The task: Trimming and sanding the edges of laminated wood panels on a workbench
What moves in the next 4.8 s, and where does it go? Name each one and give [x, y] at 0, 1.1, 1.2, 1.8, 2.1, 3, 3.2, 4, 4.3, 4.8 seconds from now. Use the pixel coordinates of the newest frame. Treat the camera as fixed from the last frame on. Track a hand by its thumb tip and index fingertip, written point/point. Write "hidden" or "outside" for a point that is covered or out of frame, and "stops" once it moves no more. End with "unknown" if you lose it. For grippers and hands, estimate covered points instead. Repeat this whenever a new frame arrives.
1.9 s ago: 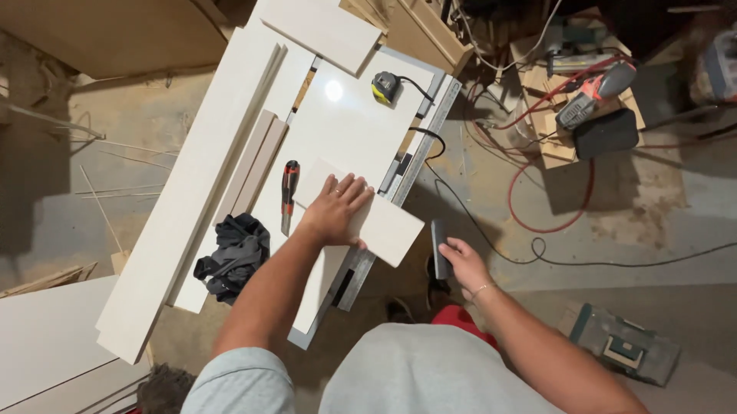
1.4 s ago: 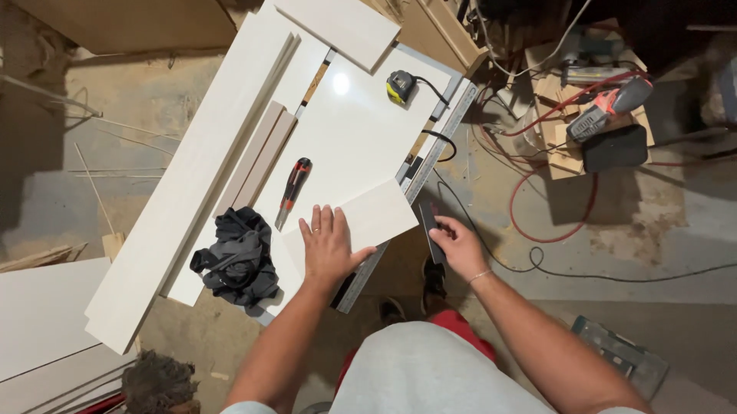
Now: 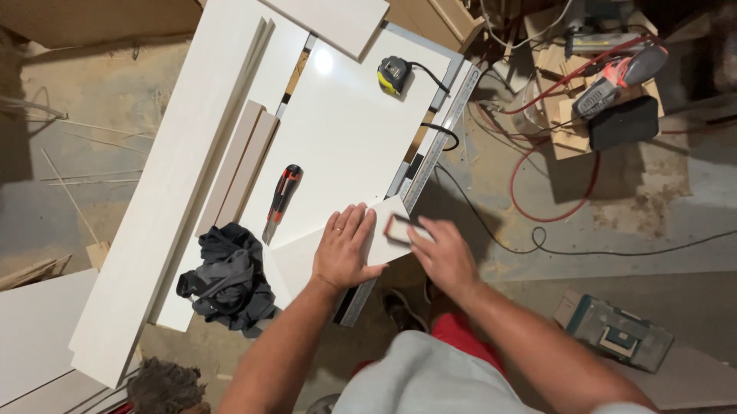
short pale laminated panel: [343, 247] [343, 248] [343, 246] [341, 247] [341, 247] [349, 222] [361, 216] stops
dark sanding block with sandpaper: [412, 235] [404, 207] [414, 237] [400, 202] [417, 235] [470, 238] [437, 193] [382, 219] [381, 191] [383, 150]
left hand: [387, 269]/[373, 211] [386, 269]/[372, 213] [386, 269]/[373, 213] [387, 272]/[373, 214] [387, 269]/[374, 212] [382, 228]/[347, 190] [379, 224]/[350, 189] [370, 236]/[353, 196] stops
right hand: [412, 246]/[406, 231] [398, 220]/[404, 203] [408, 251]/[413, 235] [392, 213]/[398, 197] [410, 246]/[416, 229] [464, 251]/[472, 229] [430, 208]/[441, 185] [368, 222]/[376, 194] [367, 193]/[382, 176] [365, 153]/[385, 141]

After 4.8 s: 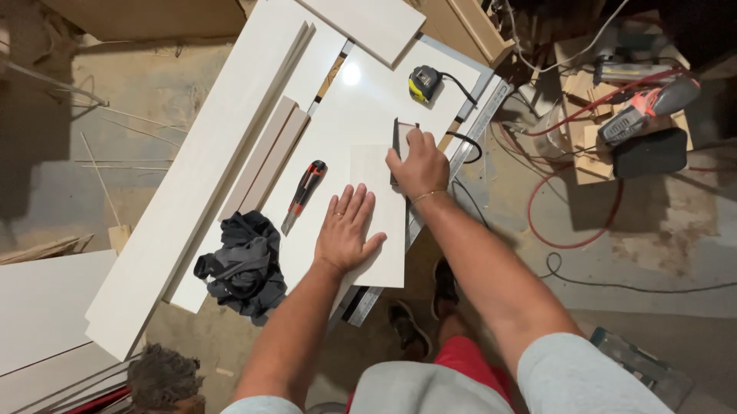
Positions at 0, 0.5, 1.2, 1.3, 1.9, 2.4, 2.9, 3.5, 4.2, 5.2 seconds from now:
short pale laminated panel: [378, 215] [382, 211] [337, 211] [347, 212] [389, 217] stops
dark sanding block with sandpaper: [405, 151] [447, 314] [470, 302] [470, 293] [463, 269] [435, 180] [405, 229] [407, 239] [422, 191] [390, 283]
left hand: [387, 237]/[373, 194] [423, 224]/[373, 188] [314, 218]/[322, 210] [320, 216]/[327, 200] [379, 221]/[380, 191] [390, 226]/[383, 191] [388, 225]/[380, 187] stops
right hand: [388, 152]/[408, 142] [439, 323]/[450, 304] [468, 305]/[475, 287] [468, 297]/[476, 277] [455, 269]/[472, 246] [424, 181]/[445, 152] [394, 229]/[416, 206] [397, 238]/[418, 218] [412, 190]/[433, 170] [377, 287]/[393, 266]

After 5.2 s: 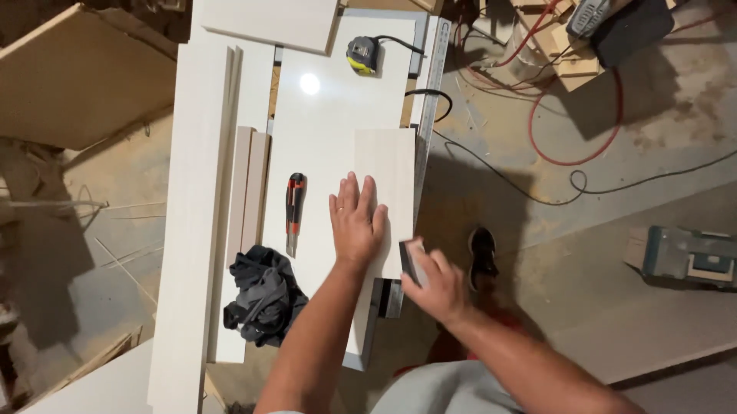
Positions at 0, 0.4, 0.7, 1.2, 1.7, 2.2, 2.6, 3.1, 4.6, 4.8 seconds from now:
dark sanding block with sandpaper: [415, 267] [413, 199] [414, 224] [412, 261] [442, 83] [398, 133] [412, 135] [463, 121] [355, 191] [449, 65]
left hand: [386, 207]/[371, 178] [385, 206]/[370, 177] [385, 206]/[370, 176] [386, 205]/[372, 176] [398, 211]/[373, 178] [416, 212]/[371, 177] [414, 211]/[370, 177] [417, 216]/[373, 175] [402, 220]/[390, 203] [413, 220]/[388, 197]
right hand: [403, 276]/[411, 249] [408, 199]/[419, 175] [403, 223]/[413, 196] [401, 271]/[406, 243] [438, 95]/[442, 70] [402, 144]/[397, 134] [419, 149]/[411, 135] [471, 131]/[465, 118] [363, 191]/[354, 187] [462, 77]/[444, 66]

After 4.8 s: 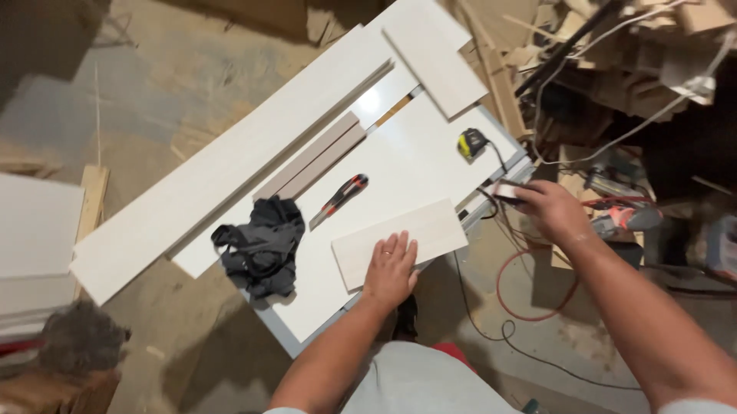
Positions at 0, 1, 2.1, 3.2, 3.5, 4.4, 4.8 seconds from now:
short pale laminated panel: [400, 245] [332, 239] [348, 264] [368, 251] stops
dark sanding block with sandpaper: [518, 194] [433, 268] [456, 270] [430, 232] [433, 232] [454, 266] [487, 334]
left hand: [418, 271]/[416, 243] [310, 251]/[308, 234] [357, 253]/[343, 244] [400, 273]/[391, 225] [399, 271]/[391, 224] [399, 271]/[391, 224] [386, 276]/[379, 229]
right hand: [520, 208]/[515, 192] [441, 266]/[437, 252] [467, 268]/[464, 260] [422, 242]/[427, 225] [427, 243]/[430, 226] [449, 279]/[452, 263] [485, 340]/[488, 325]

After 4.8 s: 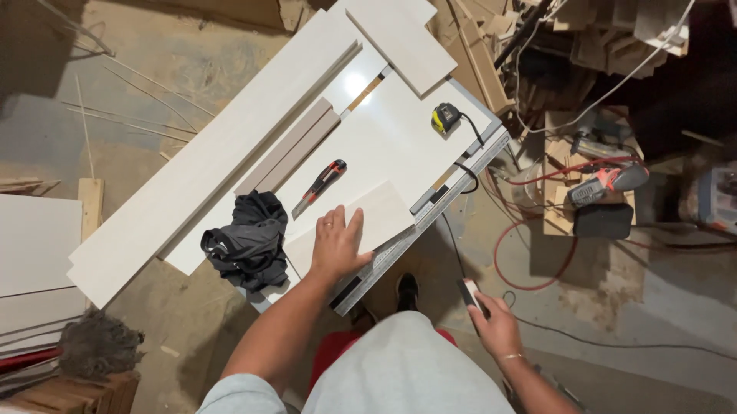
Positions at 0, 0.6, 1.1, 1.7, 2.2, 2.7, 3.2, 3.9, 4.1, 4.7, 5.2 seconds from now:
short pale laminated panel: [350, 233] [343, 231] [351, 243] [352, 244] [360, 241] [363, 245] [357, 249] [354, 250] [349, 263] [358, 260] [358, 259]
dark sanding block with sandpaper: [474, 302] [449, 250] [422, 214] [425, 224] [432, 222] [417, 169] [409, 157] stops
red and black utility knife: [320, 187] [320, 187] [320, 187] [320, 187] [320, 187] [320, 187] [315, 185] [421, 243] [408, 288] [414, 213] [402, 207]
left hand: [370, 256]/[359, 210] [359, 243]/[364, 218] [364, 265]/[370, 224] [364, 266]/[370, 226] [369, 271]/[375, 220] [368, 275]/[387, 229] [361, 283]/[368, 259] [337, 263]/[322, 233] [348, 240]/[334, 212] [372, 229]/[360, 204] [371, 226]/[358, 204]
right hand: [472, 308]/[475, 294] [454, 250]/[456, 235] [426, 211]/[427, 201] [421, 230]/[422, 211] [425, 226]/[426, 212] [410, 182]/[418, 159] [318, 198]/[301, 183] [410, 253]/[422, 249] [401, 298]/[410, 293] [408, 213]/[410, 217] [396, 206]/[399, 205]

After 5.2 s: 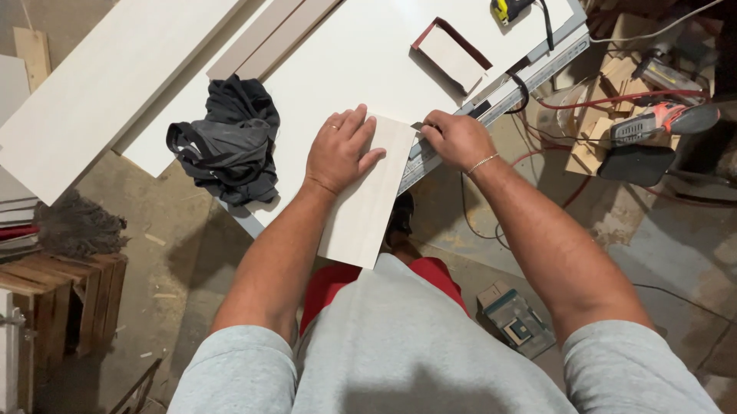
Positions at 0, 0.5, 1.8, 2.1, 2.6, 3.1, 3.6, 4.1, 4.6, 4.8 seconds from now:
short pale laminated panel: [367, 189] [368, 189] [365, 194] [369, 162] [371, 167] [355, 174] [359, 176] [361, 174] stops
red and black utility knife: [431, 131] [425, 139] [424, 122] [428, 116] [433, 105] [431, 154] [446, 150] [441, 147] [409, 174] [396, 187]
left hand: [388, 150]/[375, 118] [387, 149]/[374, 117] [404, 186]/[364, 133] [406, 165]/[376, 114] [385, 217]/[367, 156] [337, 231]/[357, 169] [328, 232]/[356, 163] [328, 230]/[356, 161] [322, 219]/[354, 159] [323, 216]/[354, 158]
right hand: [424, 128]/[425, 126] [416, 140]/[417, 137] [416, 122]/[419, 119] [420, 115]/[421, 114] [424, 99]/[426, 102] [423, 148]/[423, 146] [443, 145]/[443, 142] [439, 142]/[438, 137] [406, 169]/[407, 164] [392, 180]/[394, 173]

